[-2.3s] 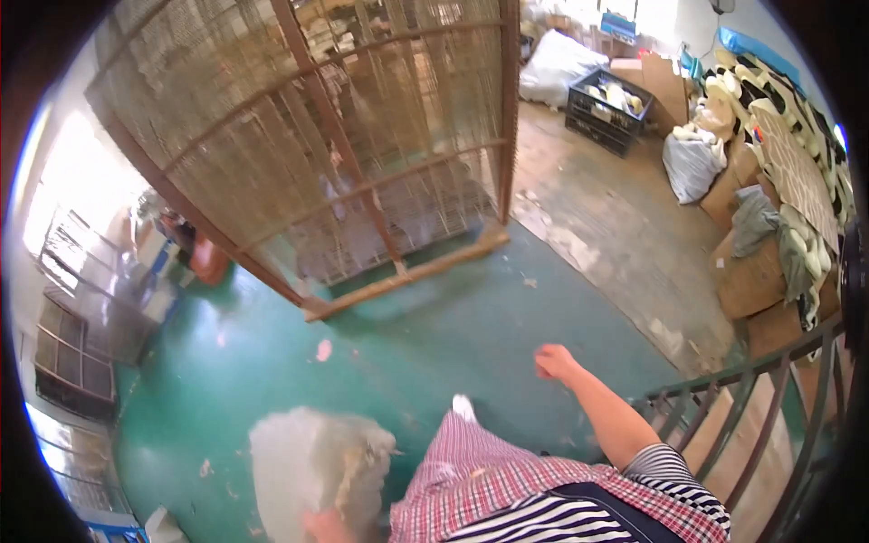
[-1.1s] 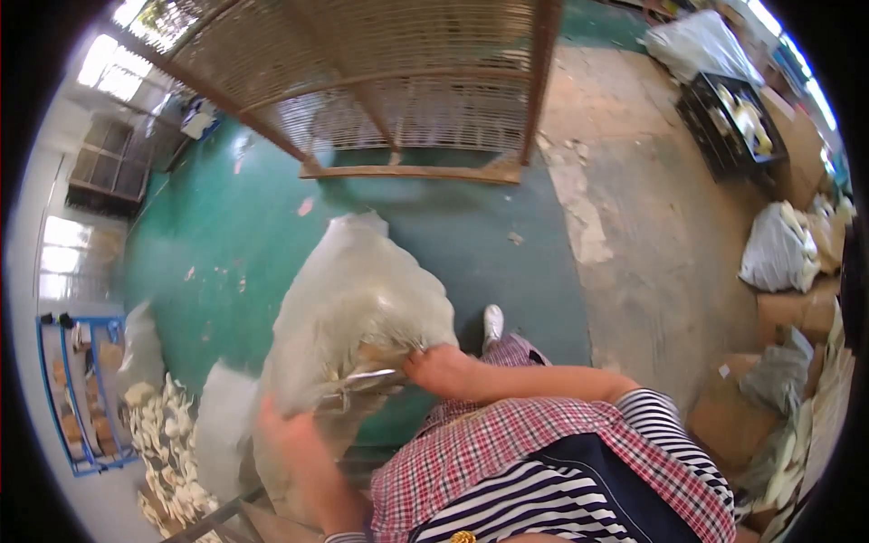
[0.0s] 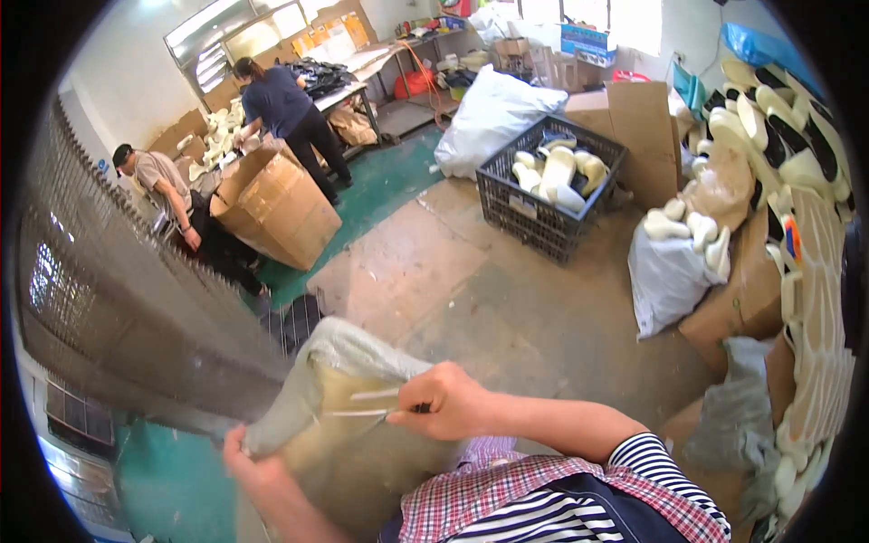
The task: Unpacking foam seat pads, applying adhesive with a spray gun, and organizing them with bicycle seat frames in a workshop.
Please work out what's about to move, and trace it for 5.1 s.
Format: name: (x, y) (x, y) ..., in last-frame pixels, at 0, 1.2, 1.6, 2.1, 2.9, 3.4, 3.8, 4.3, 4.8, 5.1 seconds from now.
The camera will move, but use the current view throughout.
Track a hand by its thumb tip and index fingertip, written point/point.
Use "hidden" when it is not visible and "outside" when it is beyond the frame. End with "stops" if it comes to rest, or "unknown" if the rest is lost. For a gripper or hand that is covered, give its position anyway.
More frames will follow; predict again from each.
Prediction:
gray-green woven sack: (339, 428) (335, 204) (348, 150) (365, 110) (372, 89) (362, 112) (371, 109) (373, 100) (379, 83) (376, 84)
white tie string: (360, 410) hidden hidden (378, 70) (375, 49) hidden hidden hidden hidden hidden
left hand: (235, 426)/(237, 421) (290, 178)/(292, 176) (313, 118)/(311, 123) (343, 75)/(342, 77) (348, 62)/(347, 63) (338, 84)/(340, 85) (340, 84)/(342, 86) (343, 76)/(340, 80) (378, 61)/(374, 63) (380, 59)/(378, 61)
right hand: (398, 421)/(420, 414) (374, 115)/(380, 116) (380, 83)/(385, 84) (390, 63)/(394, 63) (383, 44)/(387, 44) (382, 52)/(379, 54) (382, 55)/(382, 57) (404, 36)/(405, 37) (418, 42)/(419, 45) (407, 40)/(409, 42)

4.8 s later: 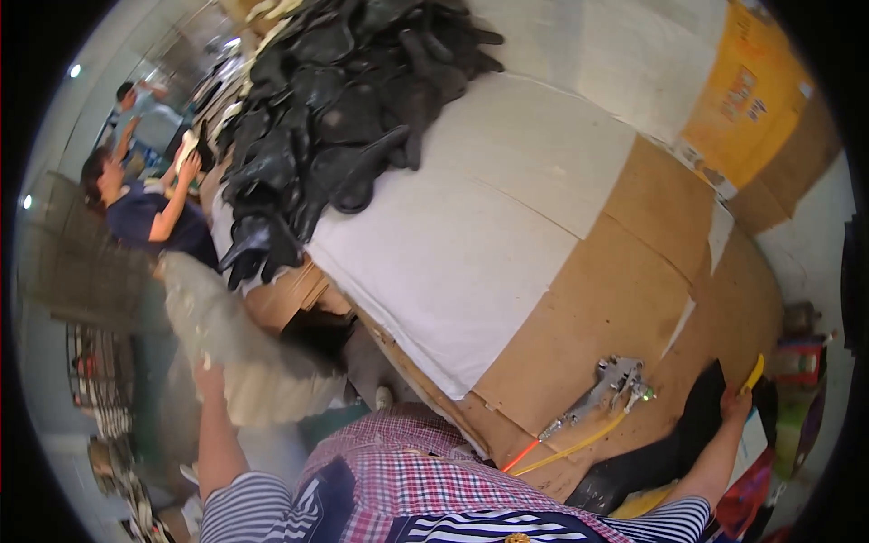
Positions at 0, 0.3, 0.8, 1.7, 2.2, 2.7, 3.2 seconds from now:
gray-green woven sack: (244, 353) (235, 348) (228, 332) (213, 335) (201, 341) (225, 326) (225, 326)
yellow utility knife: (752, 373) (739, 335) (234, 402) (221, 360) (184, 327) (199, 271) (200, 269)
white tie string: hidden hidden hidden (176, 326) (147, 384) (179, 284) (183, 276)
left hand: (218, 364)/(208, 355) (217, 371)/(209, 367) (228, 349)/(215, 330) (188, 363)/(187, 361) (150, 384)/(154, 377) (169, 320)/(168, 316) (180, 281)/(183, 285)
right hand: (746, 386)/(741, 382) (754, 352)/(749, 353) (263, 404)/(248, 376) (222, 366)/(229, 362) (182, 322)/(186, 321) (194, 271)/(197, 270) (191, 270)/(196, 271)

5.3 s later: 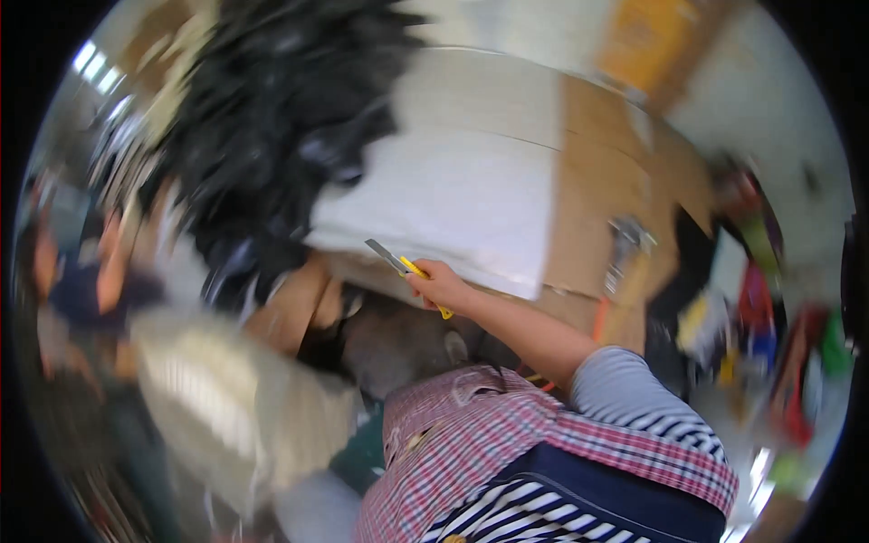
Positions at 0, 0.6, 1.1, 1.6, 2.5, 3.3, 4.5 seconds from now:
yellow utility knife: (414, 274) (598, 234) (598, 234) (598, 234) (598, 234) hidden hidden
left hand: (222, 535)/(217, 528) (529, 364)/(519, 367) (690, 434)/(692, 436) (705, 376)/(707, 372) (615, 242)/(616, 240) (662, 243)/(661, 242) (693, 396)/(702, 394)
right hand: (408, 277)/(411, 283) (527, 420)/(535, 336) (686, 452)/(688, 440) (696, 515)/(695, 516) (740, 304)/(742, 303) (744, 291)/(748, 291) (741, 417)/(752, 404)

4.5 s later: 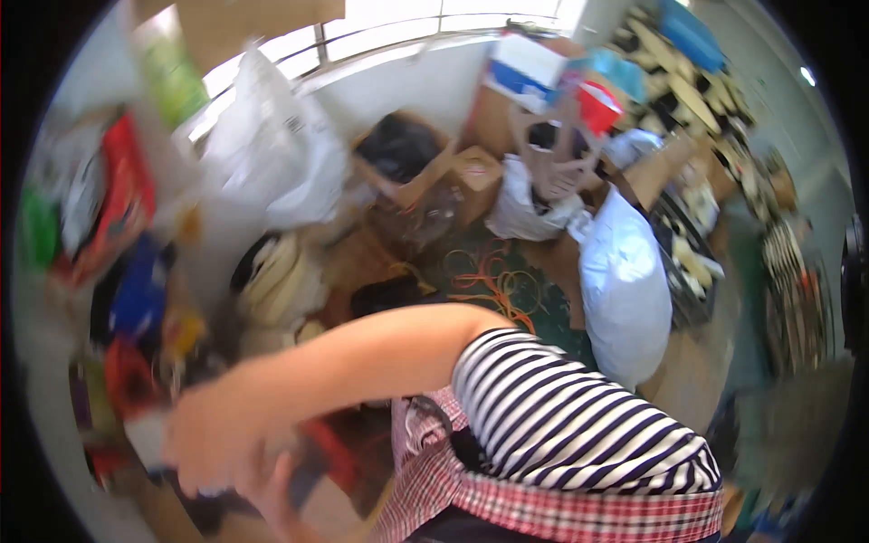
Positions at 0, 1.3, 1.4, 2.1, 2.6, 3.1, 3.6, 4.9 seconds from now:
silver bottle lid: hidden (296, 347) (289, 356) (275, 379) (272, 389) (269, 392) (258, 426) hidden
right hand: (239, 484)/(210, 480) (277, 326)/(272, 341) (269, 336)/(263, 350) (250, 347)/(255, 382) (243, 360)/(246, 388) (238, 370)/(241, 388) (230, 415)/(226, 420) (179, 402)/(178, 402)

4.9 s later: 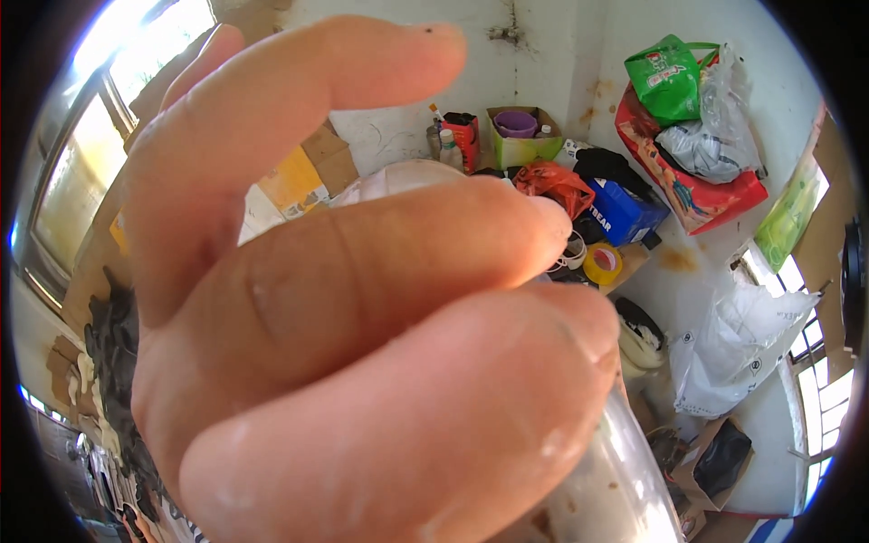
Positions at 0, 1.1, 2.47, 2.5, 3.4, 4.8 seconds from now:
clear drinking bottle: (597, 489) (488, 340) (609, 240) (609, 241) hidden hidden
silver bottle lid: hidden (542, 301) (617, 216) (616, 215) hidden hidden
left hand: (512, 357)/(526, 304) (496, 384)/(486, 307) (422, 372)/(407, 345) (419, 373)/(405, 347) (383, 418)/(370, 406) outside
right hand: (588, 307)/(577, 294) (556, 364)/(544, 262) (609, 224)/(614, 202) (609, 222)/(613, 199) (578, 206)/(579, 181) (280, 478)/(270, 472)

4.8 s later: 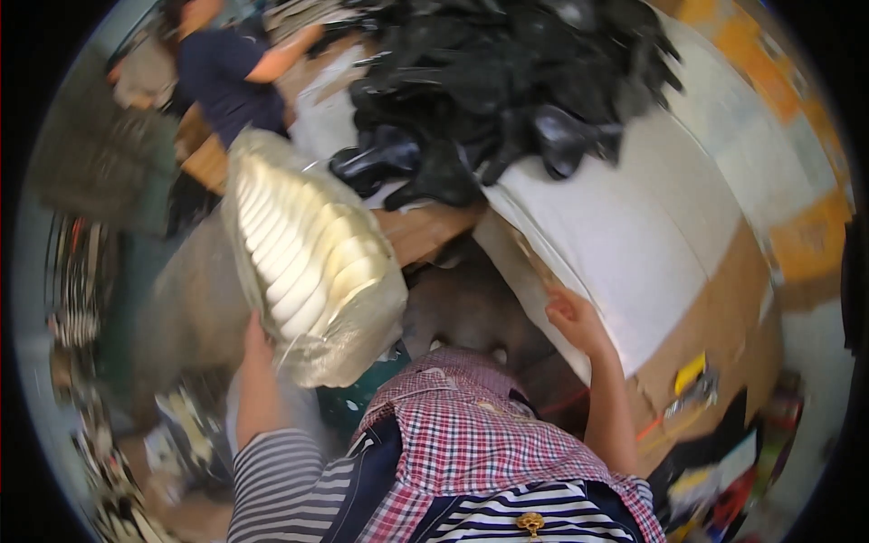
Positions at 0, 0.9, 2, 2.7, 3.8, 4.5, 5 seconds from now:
gray-green woven sack: (312, 265) (301, 244) stops
stack of cream foam seat pads: (310, 258) (339, 255) (366, 250) (369, 241) (366, 218) (618, 147) (675, 189)
left hand: (255, 308)/(266, 310) (335, 347)/(320, 342) (365, 358)/(346, 334) (334, 271)/(335, 261) (301, 222)/(287, 200) (612, 118)/(585, 97) (671, 176)/(649, 138)
right hand: (549, 314)/(547, 292) (350, 337)/(301, 318) (380, 330)/(370, 318) (380, 308)/(396, 281) (393, 224)/(420, 198) (691, 108)/(694, 76) (730, 132)/(741, 133)

